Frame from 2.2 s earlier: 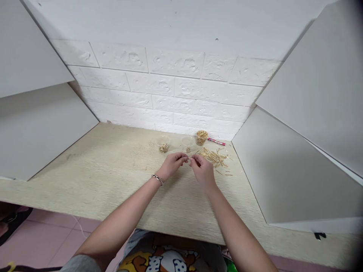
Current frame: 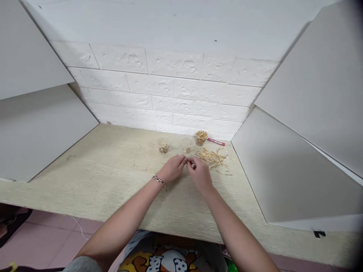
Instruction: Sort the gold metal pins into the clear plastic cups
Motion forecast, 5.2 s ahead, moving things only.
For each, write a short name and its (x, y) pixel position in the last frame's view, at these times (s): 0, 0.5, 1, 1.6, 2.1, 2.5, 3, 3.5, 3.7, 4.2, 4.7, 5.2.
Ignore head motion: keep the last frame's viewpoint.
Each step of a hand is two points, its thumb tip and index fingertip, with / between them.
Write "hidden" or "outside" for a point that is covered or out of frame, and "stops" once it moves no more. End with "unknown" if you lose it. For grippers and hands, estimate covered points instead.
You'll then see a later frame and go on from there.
right hand: (189, 163)/(186, 163) (188, 162)/(186, 163) (191, 157)/(193, 168) (190, 156)/(188, 167) (189, 158)/(188, 168) (189, 158)/(188, 168) (188, 160)/(188, 170) (189, 157)/(188, 169) (189, 156)/(187, 168) (189, 158)/(187, 168) (192, 157)/(190, 166) (188, 160)/(186, 160)

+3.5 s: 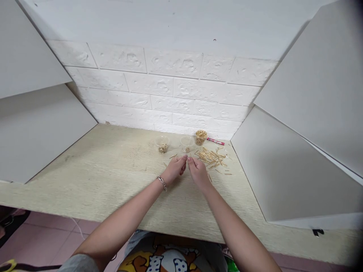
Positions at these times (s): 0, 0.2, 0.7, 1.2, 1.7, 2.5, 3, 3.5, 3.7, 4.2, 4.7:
right hand: (188, 157)/(188, 169) (189, 156)/(187, 168) (188, 158)/(187, 168) (191, 156)/(190, 166) (188, 160)/(186, 160) stops

